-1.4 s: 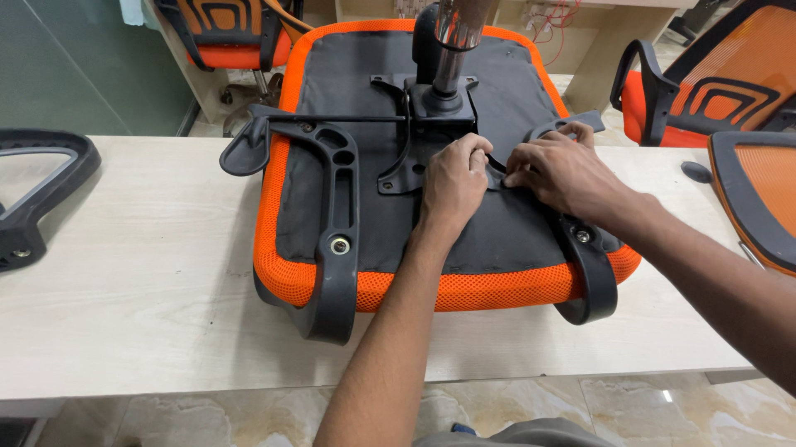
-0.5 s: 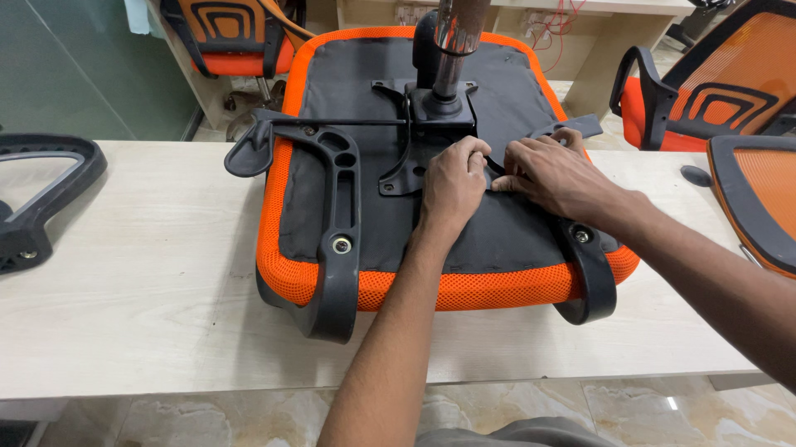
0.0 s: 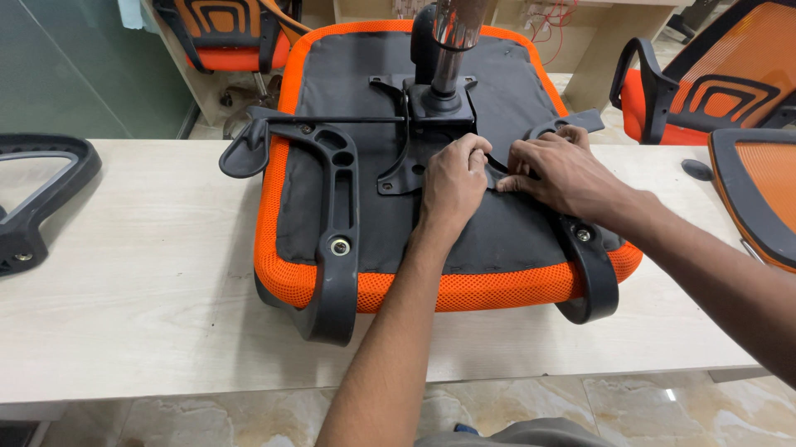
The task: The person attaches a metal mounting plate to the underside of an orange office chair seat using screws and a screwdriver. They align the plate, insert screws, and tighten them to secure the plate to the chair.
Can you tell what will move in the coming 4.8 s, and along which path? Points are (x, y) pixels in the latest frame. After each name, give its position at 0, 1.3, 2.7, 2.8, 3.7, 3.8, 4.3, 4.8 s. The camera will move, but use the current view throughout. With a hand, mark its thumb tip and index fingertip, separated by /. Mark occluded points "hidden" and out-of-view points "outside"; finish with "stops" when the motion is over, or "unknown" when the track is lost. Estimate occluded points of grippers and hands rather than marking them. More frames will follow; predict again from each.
left hand: (481, 148)/(487, 147) (483, 148)/(489, 148) (483, 150)/(488, 149) (484, 149)/(489, 149) (486, 146)/(492, 145) (485, 147)/(491, 144) (495, 151)/(498, 149) (725, 191)/(709, 187)
right hand: (503, 190)/(514, 174) (505, 192)/(510, 173) (510, 188)/(521, 179) (509, 187)/(524, 181) (507, 185)/(515, 172) (505, 185)/(514, 170) (550, 187)/(548, 176) (626, 285)/(623, 263)

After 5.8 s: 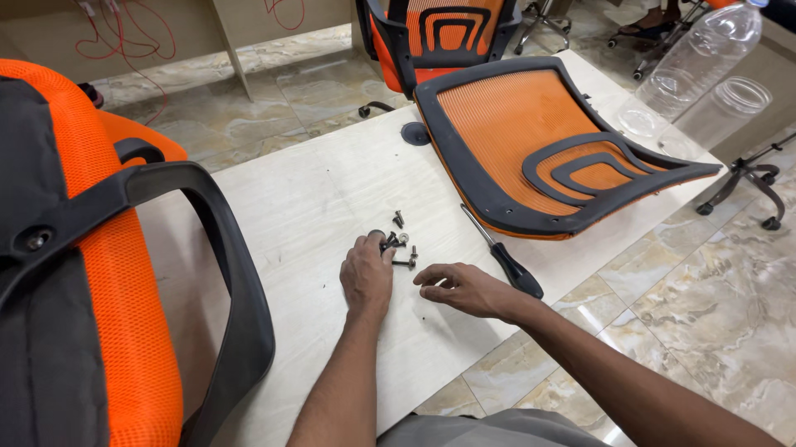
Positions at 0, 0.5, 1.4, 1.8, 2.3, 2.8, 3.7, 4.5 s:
left hand: (393, 251)/(381, 243) (381, 246)/(385, 250) outside unknown
right hand: (423, 293)/(420, 285) (425, 260)/(414, 248) outside unknown

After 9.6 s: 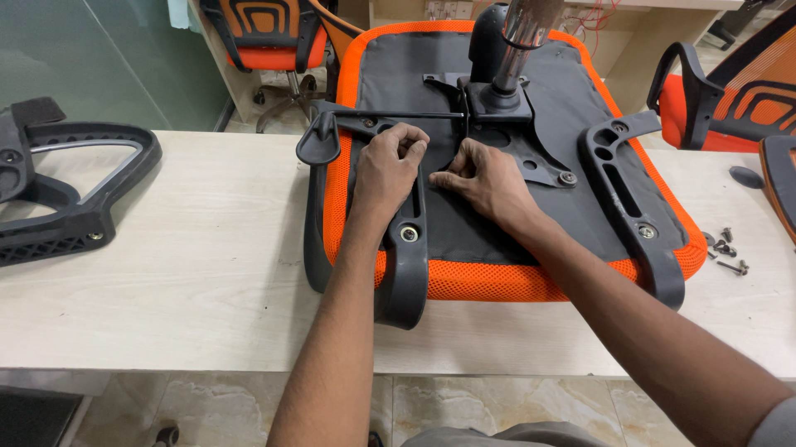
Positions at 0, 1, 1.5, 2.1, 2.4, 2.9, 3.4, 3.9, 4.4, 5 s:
right hand: (437, 181)/(462, 180) (440, 179)/(458, 176) (438, 178)/(450, 177) (437, 176)/(448, 176) (439, 180)/(445, 169) (438, 180)/(458, 180) (436, 186)/(452, 177) (443, 181)/(452, 176) (441, 179)/(463, 180) (440, 176)/(449, 174)

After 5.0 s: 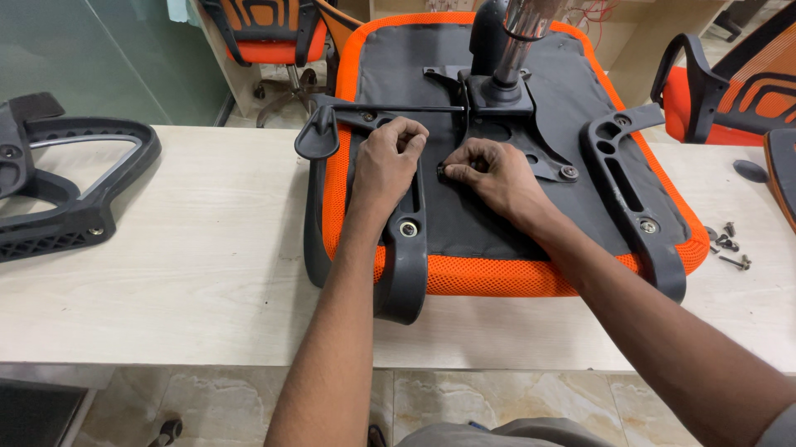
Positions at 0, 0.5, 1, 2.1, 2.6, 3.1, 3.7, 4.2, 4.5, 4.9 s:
right hand: (443, 170)/(452, 169) (443, 174)/(463, 177) (437, 183)/(457, 167) (447, 172)/(458, 174) (443, 174)/(465, 177) (442, 175)/(456, 172) (443, 182)/(445, 162) (445, 174)/(452, 170) (447, 173)/(459, 172) (477, 194)/(479, 190)

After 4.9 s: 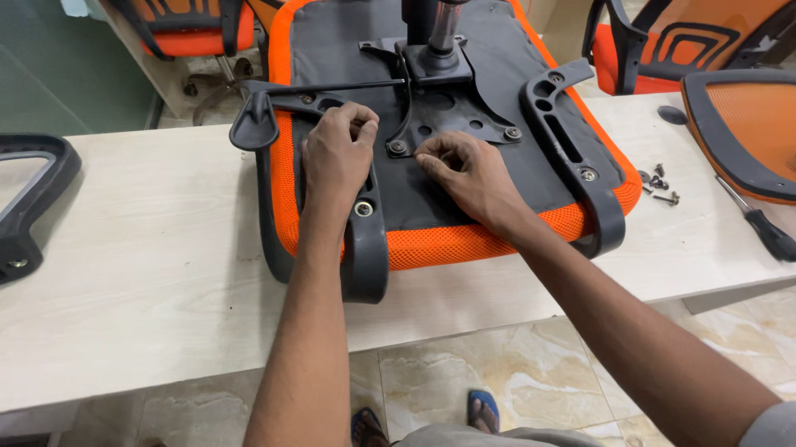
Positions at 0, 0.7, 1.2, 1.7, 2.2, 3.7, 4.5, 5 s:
black-handled screwdriver: (762, 225) (762, 225) (783, 245) (772, 252) (759, 176) (575, 41) (572, 21) (567, 26)
left hand: (374, 123)/(372, 123) (767, 210)/(762, 199) (776, 250)/(773, 250) (773, 242)/(767, 241) outside (520, 103)/(526, 97) (551, 117)/(543, 111) (548, 113)/(546, 114)
right hand: (422, 162)/(425, 158) (757, 206)/(746, 209) outside outside outside (614, 12)/outside (565, 12)/outside outside

